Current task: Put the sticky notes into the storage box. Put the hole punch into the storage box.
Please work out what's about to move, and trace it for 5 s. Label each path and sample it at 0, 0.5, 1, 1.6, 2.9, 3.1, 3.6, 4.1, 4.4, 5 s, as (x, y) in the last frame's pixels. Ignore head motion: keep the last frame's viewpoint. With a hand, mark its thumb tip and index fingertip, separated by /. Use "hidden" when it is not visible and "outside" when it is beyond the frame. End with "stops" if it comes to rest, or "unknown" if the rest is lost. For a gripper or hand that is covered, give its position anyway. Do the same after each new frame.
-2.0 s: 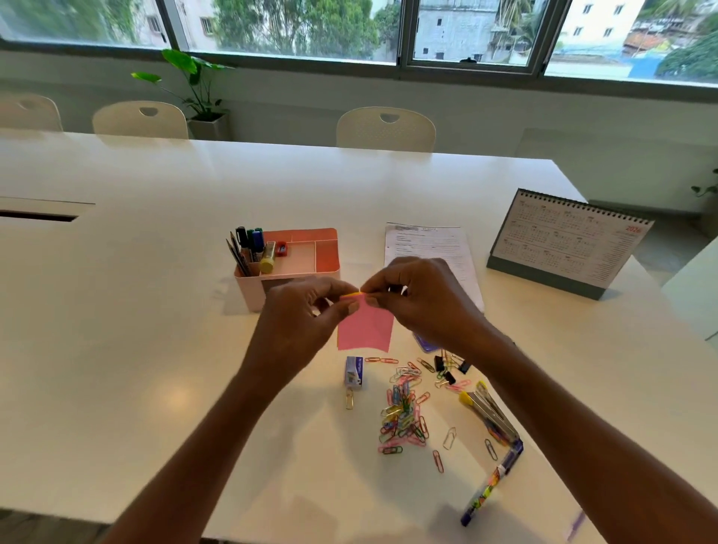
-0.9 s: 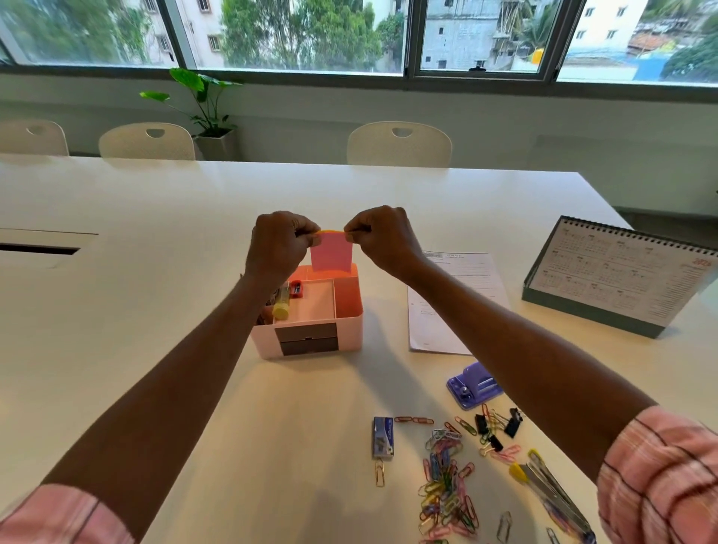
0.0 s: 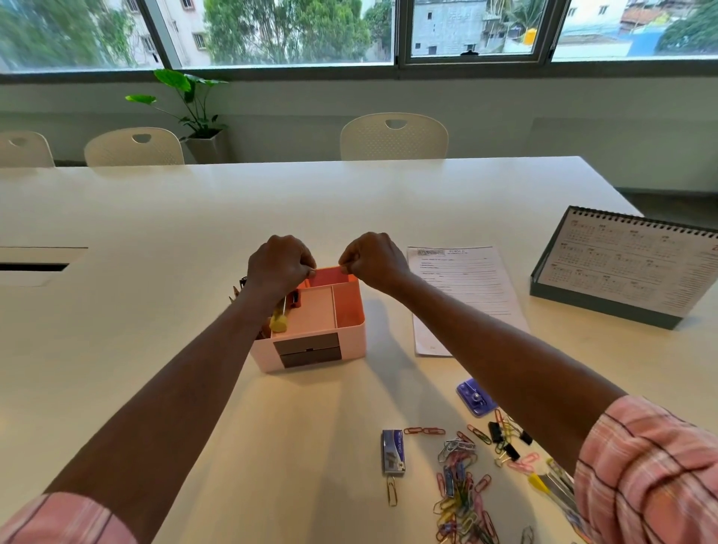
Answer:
purple hole punch: (476, 396) (476, 396) (476, 396) (476, 396) (510, 396) (508, 396) (512, 403) (499, 380) (443, 352) (349, 297)
left hand: (312, 272)/(313, 267) (310, 270)/(309, 261) (312, 270)/(308, 256) (335, 241)/(328, 220) (504, 389)/(483, 364) (503, 388)/(482, 377) (500, 400)/(487, 385) (483, 378)/(479, 351) (428, 342)/(428, 314) (331, 285)/(331, 266)
right hand: (348, 269)/(343, 266) (343, 269)/(342, 258) (341, 270)/(344, 256) (354, 247)/(369, 265) (566, 377)/(551, 373) (567, 381)/(553, 375) (550, 391)/(547, 370) (501, 363)/(506, 342) (444, 345)/(446, 311) (349, 297)/(355, 262)

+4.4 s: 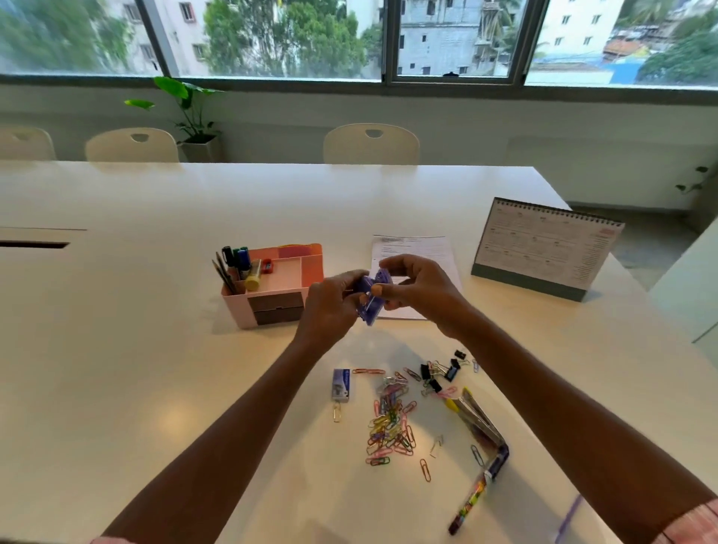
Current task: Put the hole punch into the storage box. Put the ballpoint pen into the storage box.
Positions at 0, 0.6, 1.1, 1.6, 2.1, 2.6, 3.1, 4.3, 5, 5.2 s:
purple hole punch: (374, 296) (306, 257) (309, 263) (310, 273) stops
multicolored pen with blue cap: (479, 490) (479, 490) (479, 490) (479, 490) (479, 490) (479, 490) (479, 490) (507, 469) (488, 442) (482, 434)
purple ballpoint pen: (569, 518) (569, 518) (569, 518) (569, 518) (569, 518) (569, 518) (569, 518) (569, 518) (574, 502) (592, 524)
left hand: (366, 291)/(367, 271) (293, 249)/(294, 234) (291, 258)/(299, 242) (300, 274)/(311, 267) (302, 274)/(307, 275) (299, 272)/(311, 260) (305, 261)/(308, 255) (518, 478)/(494, 455) (487, 451)/(478, 449) (484, 442)/(483, 433)
right hand: (374, 291)/(381, 269) (305, 257)/(313, 231) (312, 262)/(314, 238) (308, 288)/(312, 259) (309, 289)/(310, 264) (311, 298)/(309, 251) (324, 294)/(327, 244) (527, 396)/(520, 386) (567, 461)/(588, 458) (573, 461)/(570, 455)

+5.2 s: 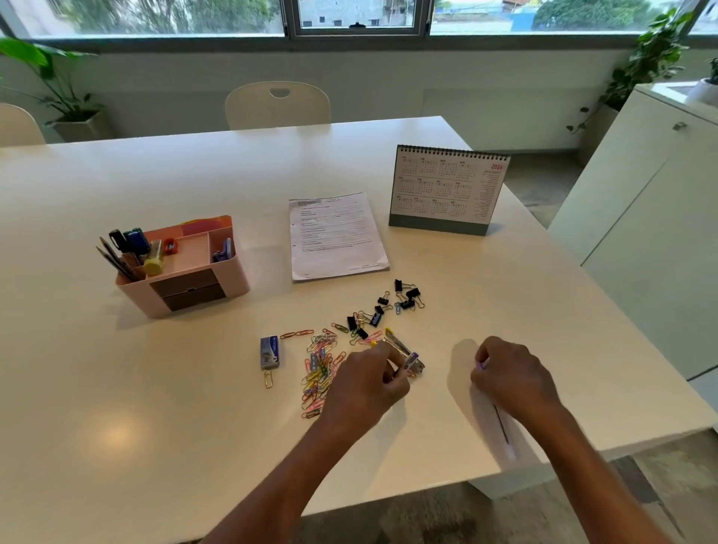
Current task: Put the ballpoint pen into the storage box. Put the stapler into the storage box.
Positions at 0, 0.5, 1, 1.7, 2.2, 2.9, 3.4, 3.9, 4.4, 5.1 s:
multicolored pen with blue cap: (404, 366) (358, 341) (309, 317) (218, 207) (200, 204) (213, 231) stops
purple ballpoint pen: (498, 416) (372, 339) (313, 315) (220, 209) (205, 206) (218, 231) stops
left hand: (406, 372)/(405, 365) (366, 325)/(366, 310) (313, 306)/(309, 291) (218, 197)/(208, 186) (200, 190)/(191, 182) (204, 215)/(203, 210) (198, 222)/(189, 208) (192, 205)/(182, 191) (240, 250)/(237, 234) (318, 326)/(335, 316)
right hand: (482, 371)/(480, 366) (382, 307)/(375, 295) (319, 284)/(314, 271) (228, 190)/(223, 177) (205, 185)/(200, 177) (219, 216)/(218, 213) (215, 218)/(214, 217) (224, 215)/(222, 206) (245, 243)/(242, 235) (325, 328)/(313, 314)

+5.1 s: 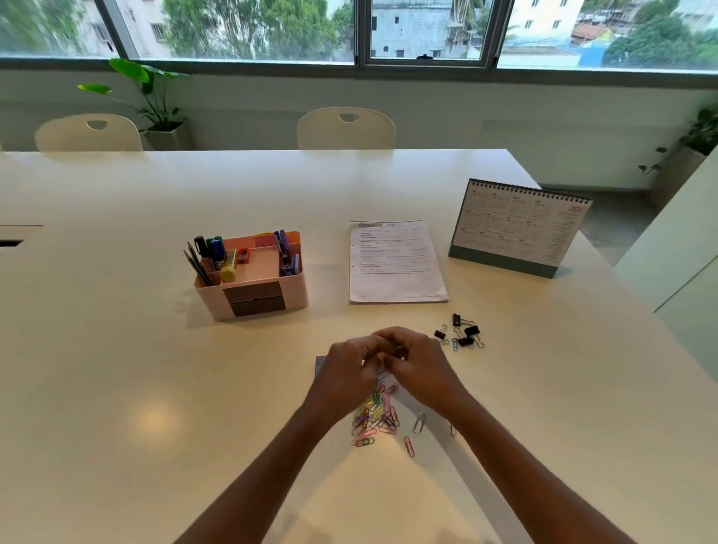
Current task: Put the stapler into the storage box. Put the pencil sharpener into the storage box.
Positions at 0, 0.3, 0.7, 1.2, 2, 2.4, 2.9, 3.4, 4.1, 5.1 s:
yellow and silver stapler: (447, 385) (448, 382) (449, 379) (397, 329) (248, 231) (240, 225) (243, 235) (243, 246) (246, 240) (248, 243)
left hand: (377, 353)/(395, 345) (422, 379)/(432, 361) (431, 373)/(434, 364) (386, 331)/(387, 321) (234, 203)/(231, 197) (236, 197)/(238, 189) (241, 218)/(247, 212) (239, 236)/(242, 226) (248, 241)/(247, 229) (333, 380)/(333, 334)
right hand: (383, 356)/(373, 341) (428, 375)/(436, 345) (440, 384)/(445, 369) (389, 340)/(394, 310) (252, 214)/(248, 206) (242, 209)/(237, 207) (246, 228)/(241, 224) (244, 235)/(242, 234) (252, 231)/(251, 231) (352, 353)/(350, 315)

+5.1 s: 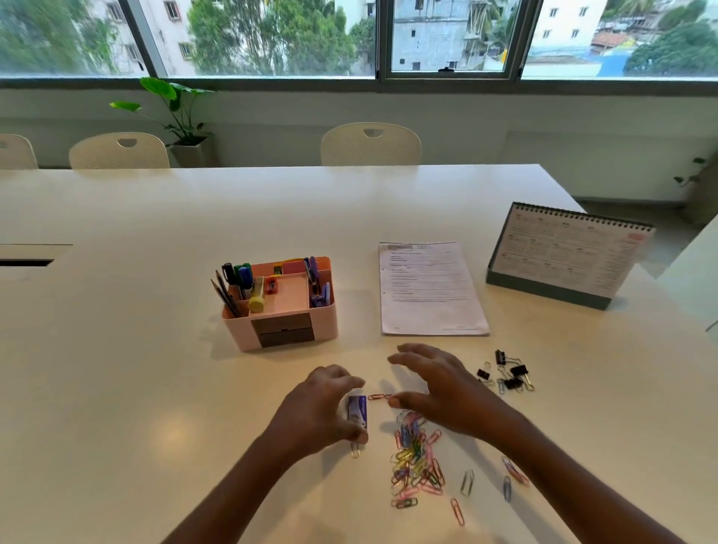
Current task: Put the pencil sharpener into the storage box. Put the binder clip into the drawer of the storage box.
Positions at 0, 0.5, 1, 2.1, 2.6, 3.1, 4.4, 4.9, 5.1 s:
small blue and white box: (357, 412) (337, 358) (317, 301) (264, 273) hidden hidden hidden hidden hidden
pile of colored paper clips: (416, 460) (416, 460) (416, 460) (416, 460) (416, 460) (416, 460) (426, 441) (413, 445) (416, 445)
bunch of black binder clips: (505, 374) (505, 374) (505, 374) (505, 374) (505, 374) (505, 374) (486, 389) (469, 411) (472, 423)
left hand: (369, 427)/(368, 372) (368, 366)/(365, 368) (294, 309)/(311, 319) (318, 360)/(328, 359) (319, 360)/(331, 363) (316, 364)/(325, 362) (442, 444)/(436, 397) (433, 463)/(389, 398) (440, 475)/(384, 402)
right hand: (391, 399)/(387, 353) (372, 392)/(361, 351) (326, 298)/(322, 296) (262, 268)/(257, 266) (262, 264)/(262, 265) (258, 260)/(258, 259) (507, 401)/(501, 370) (477, 458)/(475, 393) (467, 532)/(495, 408)

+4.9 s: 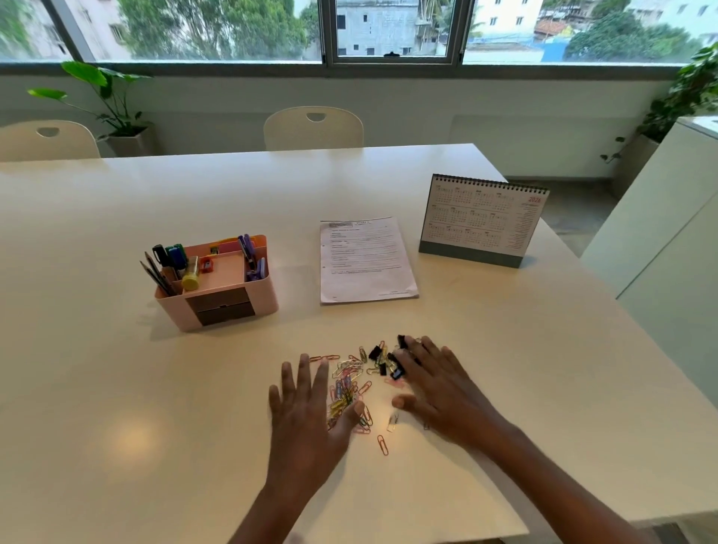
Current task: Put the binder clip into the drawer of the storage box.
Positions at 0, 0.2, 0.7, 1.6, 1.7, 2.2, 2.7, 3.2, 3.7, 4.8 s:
pile of colored paper clips: (347, 396) (347, 394) (365, 392) (359, 408) stops
bunch of black binder clips: (390, 358) (389, 365) (376, 356) (381, 361) (381, 361) (381, 361) (381, 361) (381, 361) (392, 361) (386, 356)
translucent brown drawer: (226, 313) (226, 313) (226, 313) (226, 314) (226, 313) (225, 321) (223, 337) stops
left hand: (357, 403)/(322, 356) (360, 411)/(316, 360) (383, 388)/(351, 342) (239, 337)/(216, 298) (237, 335)/(215, 300) (235, 348)/(215, 311) (238, 369)/(215, 335) (288, 374)/(278, 349) (382, 366)/(381, 355) (379, 368)/(375, 361)
right hand: (396, 396)/(399, 344) (383, 454)/(412, 352) (361, 429)/(386, 350) (367, 414)/(386, 355) (370, 415)/(389, 357) (373, 424)/(390, 365) (382, 432)/(398, 373) (416, 408)/(428, 371) (390, 384)/(404, 375) (383, 375)/(392, 353)

